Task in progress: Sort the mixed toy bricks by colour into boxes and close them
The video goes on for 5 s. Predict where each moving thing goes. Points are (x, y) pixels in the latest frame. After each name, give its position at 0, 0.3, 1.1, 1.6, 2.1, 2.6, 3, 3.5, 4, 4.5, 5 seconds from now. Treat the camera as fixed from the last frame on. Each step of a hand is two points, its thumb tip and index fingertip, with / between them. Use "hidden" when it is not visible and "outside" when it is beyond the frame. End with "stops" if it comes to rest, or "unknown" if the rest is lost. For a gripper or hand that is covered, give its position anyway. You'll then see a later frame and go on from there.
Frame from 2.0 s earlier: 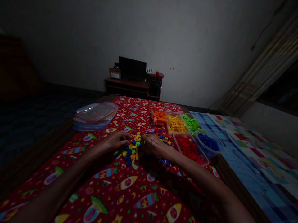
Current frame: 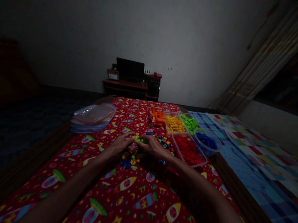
bunch of green toy bricks: (139, 141) (137, 141) (183, 120) hidden hidden hidden hidden hidden hidden hidden hidden
left hand: (137, 138)/(137, 135) (137, 136)/(138, 132) (131, 137)/(132, 138) (121, 157)/(123, 154) (132, 147)/(129, 149) (135, 152)/(137, 152) (133, 159)/(137, 156) (137, 157)/(141, 152) (140, 152)/(142, 153) (139, 150)/(142, 148) (147, 155)/(153, 155)
right hand: (138, 143)/(137, 141) (136, 146)/(134, 141) (180, 124)/(179, 123) (190, 113)/(189, 112) (154, 143)/(152, 144) (147, 148)/(145, 145) (146, 152)/(145, 153) (146, 154)/(145, 153) (148, 155)/(145, 153) (153, 150)/(151, 148) (166, 149)/(165, 150)

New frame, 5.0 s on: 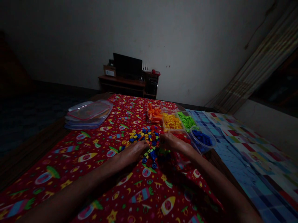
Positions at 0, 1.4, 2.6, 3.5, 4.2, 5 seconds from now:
left hand: (144, 152)/(150, 151) (151, 134)/(149, 129) (137, 134)/(137, 126) (133, 132)/(132, 135) (135, 136)/(133, 137) (141, 130)/(138, 128)
right hand: (162, 146)/(162, 146) (151, 138)/(150, 137) (153, 137)/(152, 139) (144, 125)/(143, 126) (144, 132)/(143, 134) (141, 134)/(138, 134)

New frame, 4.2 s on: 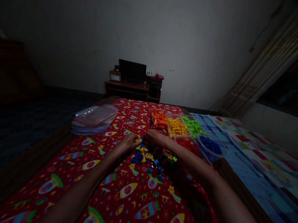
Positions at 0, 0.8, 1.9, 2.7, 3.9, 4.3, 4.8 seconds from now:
left hand: (140, 142)/(137, 143) (146, 136)/(143, 134) (138, 144)/(140, 140) (137, 146)/(139, 144) (146, 134)/(145, 131) (147, 135)/(145, 134) (143, 142)/(145, 140)
right hand: (149, 138)/(148, 140) (146, 140)/(143, 141) (176, 119)/(175, 118) (153, 144)/(153, 143) (144, 137)/(142, 136) (145, 140)/(147, 141) (152, 137)/(150, 135)

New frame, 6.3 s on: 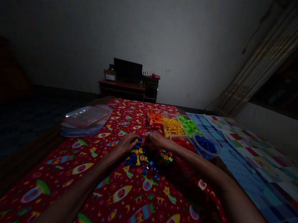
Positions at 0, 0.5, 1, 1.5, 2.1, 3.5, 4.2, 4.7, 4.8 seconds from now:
pile of mixed toy bricks: (146, 158) (146, 158) (146, 158) (154, 166) (153, 167) (144, 162) (142, 164) stops
left hand: (137, 141)/(140, 140) (138, 137)/(138, 132) (145, 138)/(148, 135) (163, 139)/(163, 138) (169, 143)/(171, 143) (159, 186)/(163, 185) (144, 140)/(145, 138) (147, 140)/(144, 142) (147, 141)/(144, 142)
right hand: (147, 144)/(147, 146) (151, 122)/(153, 125) (148, 147)/(146, 143) (161, 176)/(164, 160) (162, 172)/(163, 156) (166, 150)/(161, 142) (158, 137)/(157, 134) (151, 138)/(150, 135) (150, 138)/(148, 134)

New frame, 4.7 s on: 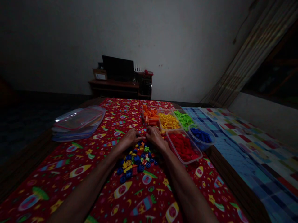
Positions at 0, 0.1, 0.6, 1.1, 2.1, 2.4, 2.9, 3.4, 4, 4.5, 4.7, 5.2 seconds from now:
left hand: (144, 137)/(141, 139) (144, 138)/(141, 139) (138, 137)/(138, 137) (141, 137)/(143, 135) (142, 135)/(141, 133) (145, 133)/(141, 133) (146, 130)/(146, 135) (153, 141)/(156, 142) (146, 132)/(145, 130) (137, 135)/(136, 134) (136, 136)/(136, 135) (132, 141)/(135, 135)
right hand: (148, 135)/(146, 132) (146, 135)/(144, 131) (158, 126)/(157, 123) (177, 127)/(176, 126) (148, 136)/(147, 133) (145, 134)/(146, 131) (151, 131)/(147, 130) (178, 130)/(178, 127) (144, 135)/(144, 134) (141, 141)/(140, 140) (137, 144)/(137, 144) (171, 131)/(170, 130)

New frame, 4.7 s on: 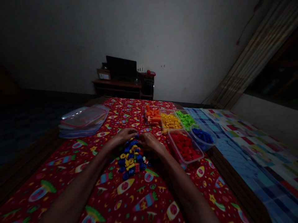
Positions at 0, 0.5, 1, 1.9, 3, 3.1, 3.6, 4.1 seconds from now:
left hand: (139, 135)/(138, 134) (134, 140)/(138, 134) (138, 132)/(136, 136) (142, 140)/(142, 139) unknown
right hand: (139, 143)/(139, 143) (173, 130)/(172, 130) (150, 139)/(148, 138) (153, 131)/(151, 133) (150, 118)/(148, 117) (146, 126)/(144, 124) (148, 142)/(143, 140) (160, 135)/(161, 138)

